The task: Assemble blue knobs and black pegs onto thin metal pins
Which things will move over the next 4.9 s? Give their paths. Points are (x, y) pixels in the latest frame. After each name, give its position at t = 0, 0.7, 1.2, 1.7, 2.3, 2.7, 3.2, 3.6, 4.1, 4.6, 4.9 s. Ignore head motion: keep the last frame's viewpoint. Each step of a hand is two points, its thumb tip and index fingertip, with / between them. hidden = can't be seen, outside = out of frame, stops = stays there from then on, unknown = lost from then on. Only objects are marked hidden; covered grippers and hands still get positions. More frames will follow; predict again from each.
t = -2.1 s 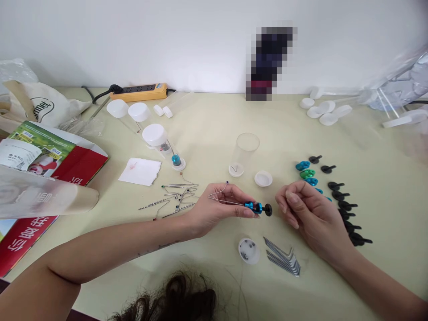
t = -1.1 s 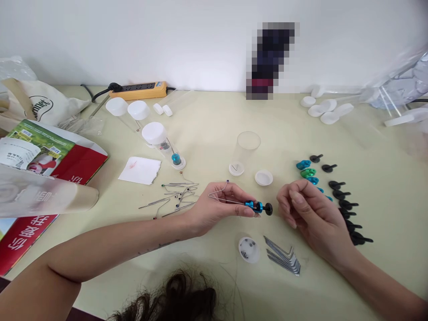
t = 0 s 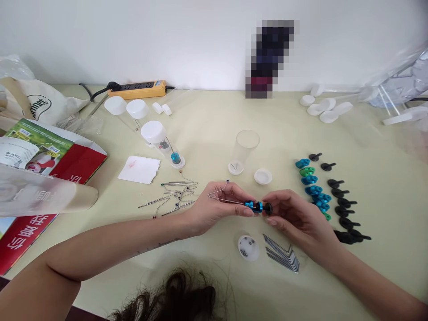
right hand: (267, 216)/(263, 205) (268, 214)/(266, 216) (275, 211)/(265, 209) (283, 207)/(267, 207) (286, 205)/(267, 206) (288, 205)/(267, 206) stops

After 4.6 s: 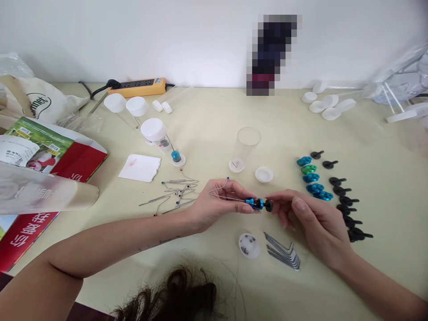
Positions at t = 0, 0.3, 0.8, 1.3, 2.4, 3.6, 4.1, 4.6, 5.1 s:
left hand: (256, 212)/(253, 199) (256, 213)/(254, 198) (256, 212)/(253, 198) (256, 212)/(254, 198) (257, 219)/(255, 204) stops
right hand: (291, 201)/(267, 201) (291, 201)/(267, 202) (291, 201)/(266, 200) (289, 201)/(265, 201) (270, 213)/(267, 218) (268, 216)/(265, 213) (268, 217)/(264, 213) (268, 217)/(265, 215) (270, 215)/(267, 205)

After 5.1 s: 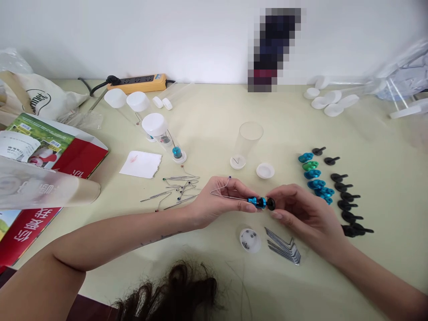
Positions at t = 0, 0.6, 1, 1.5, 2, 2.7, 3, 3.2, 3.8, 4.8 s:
blue knob assembly with metal pins and black peg: (258, 202) (258, 200) (259, 203) (259, 205) (258, 203) (259, 205) (259, 204) (259, 205) (259, 203) (244, 165)
left hand: (259, 213)/(256, 198) (259, 210)/(256, 197) (259, 214)/(256, 200) (259, 215)/(257, 201) (259, 212)/(256, 199) (260, 215)/(257, 201) (259, 215)/(257, 201) (259, 216)/(258, 201) (259, 212)/(257, 199) (249, 171)/(246, 161)
right hand: (271, 210)/(268, 201) (271, 209)/(267, 200) (270, 208)/(266, 211) (269, 209)/(268, 212) (270, 208)/(267, 208) (270, 210)/(270, 215) (268, 210)/(268, 209) (269, 209)/(270, 215) (267, 210)/(265, 207) (253, 165)/(251, 165)

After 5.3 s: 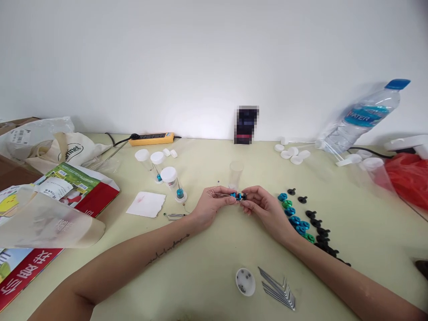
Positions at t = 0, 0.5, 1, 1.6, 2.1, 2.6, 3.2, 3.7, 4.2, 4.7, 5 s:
right hand: (243, 200)/(243, 195) (244, 200)/(243, 203) (246, 198)/(246, 216) (244, 200)/(245, 211) (243, 203)/(244, 201) (244, 201)/(244, 209) (242, 205)/(243, 202) (244, 201)/(243, 209) (246, 200)/(242, 198) (247, 198)/(245, 211) (244, 202)/(243, 206)

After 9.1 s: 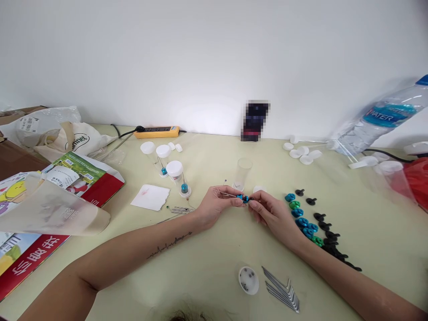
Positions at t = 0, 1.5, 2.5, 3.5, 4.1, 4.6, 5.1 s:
blue knob assembly with metal pins and black peg: (243, 198) (245, 197) (245, 199) (243, 217) (244, 224) (242, 224) (245, 227)
left hand: (244, 202)/(241, 195) (242, 197)/(243, 193) (242, 198)/(242, 194) (239, 217)/(240, 209) (237, 230)/(241, 215) (241, 234)/(240, 218) (241, 233)/(241, 216)
right hand: (250, 199)/(251, 207) (255, 196)/(253, 209) (253, 197)/(253, 208) (245, 221)/(248, 212) (245, 230)/(244, 218) (248, 230)/(246, 219) (253, 229)/(250, 233)

